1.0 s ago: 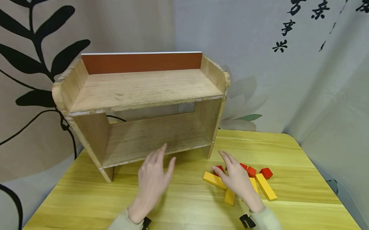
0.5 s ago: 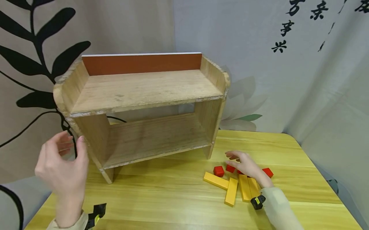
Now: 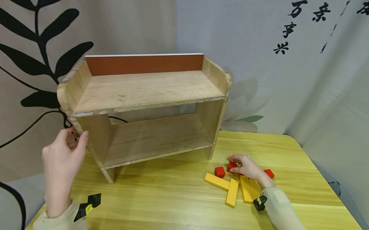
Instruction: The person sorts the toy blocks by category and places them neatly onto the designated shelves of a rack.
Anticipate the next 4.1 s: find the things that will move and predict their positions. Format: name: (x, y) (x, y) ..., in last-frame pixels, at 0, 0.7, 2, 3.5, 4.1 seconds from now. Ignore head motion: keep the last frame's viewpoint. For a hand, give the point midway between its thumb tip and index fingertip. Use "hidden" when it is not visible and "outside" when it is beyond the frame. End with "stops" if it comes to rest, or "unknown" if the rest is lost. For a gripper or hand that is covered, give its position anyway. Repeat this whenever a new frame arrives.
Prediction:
red cube block: (232, 167) (232, 167) (218, 139) (135, 98) (128, 98)
right hand: (225, 164) (227, 166) (214, 139) (130, 97) (126, 101)

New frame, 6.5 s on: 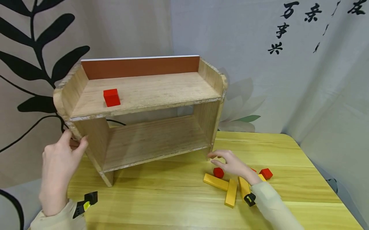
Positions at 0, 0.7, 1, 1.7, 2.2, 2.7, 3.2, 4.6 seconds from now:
red cube block: (219, 172) (218, 172) (218, 172) (216, 166) (211, 155) (198, 140) (184, 124) (151, 97)
right hand: (205, 159) (214, 171) (214, 172) (213, 167) (208, 155) (197, 141) (183, 126) (149, 97)

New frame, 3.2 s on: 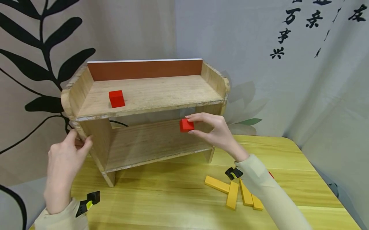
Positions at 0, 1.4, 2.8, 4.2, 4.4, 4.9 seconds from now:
red cube block: (186, 125) (154, 98) (138, 96) stops
right hand: (186, 127) (153, 99) (137, 101) (210, 139) (222, 149) (238, 164)

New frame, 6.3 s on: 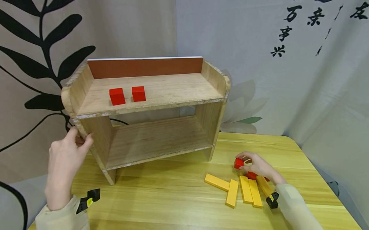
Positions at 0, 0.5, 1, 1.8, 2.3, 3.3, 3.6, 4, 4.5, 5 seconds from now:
red cube block: (239, 164) (232, 152) (222, 142) (208, 127) (193, 108) (166, 96) (166, 97) (162, 95) (158, 93) (158, 92)
right hand: (235, 163) (228, 151) (219, 142) (205, 127) (191, 108) (163, 95) (165, 96) (162, 99) (157, 97) (158, 99)

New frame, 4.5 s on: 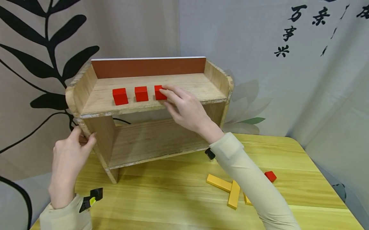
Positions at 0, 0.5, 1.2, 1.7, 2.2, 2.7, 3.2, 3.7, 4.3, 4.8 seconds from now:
right hand: (159, 97) (161, 99) (175, 104) (163, 101) (184, 116) (223, 143) (247, 163) (249, 172) (249, 173) (247, 167)

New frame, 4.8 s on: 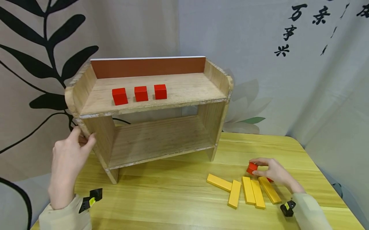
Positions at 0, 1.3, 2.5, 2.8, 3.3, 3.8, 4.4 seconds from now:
red cube block: (252, 168) (229, 129) (190, 94) (186, 94) (184, 93) (180, 91) (181, 90)
right hand: (247, 167) (226, 131) (187, 93) (182, 92) (182, 95) (178, 94) (206, 109)

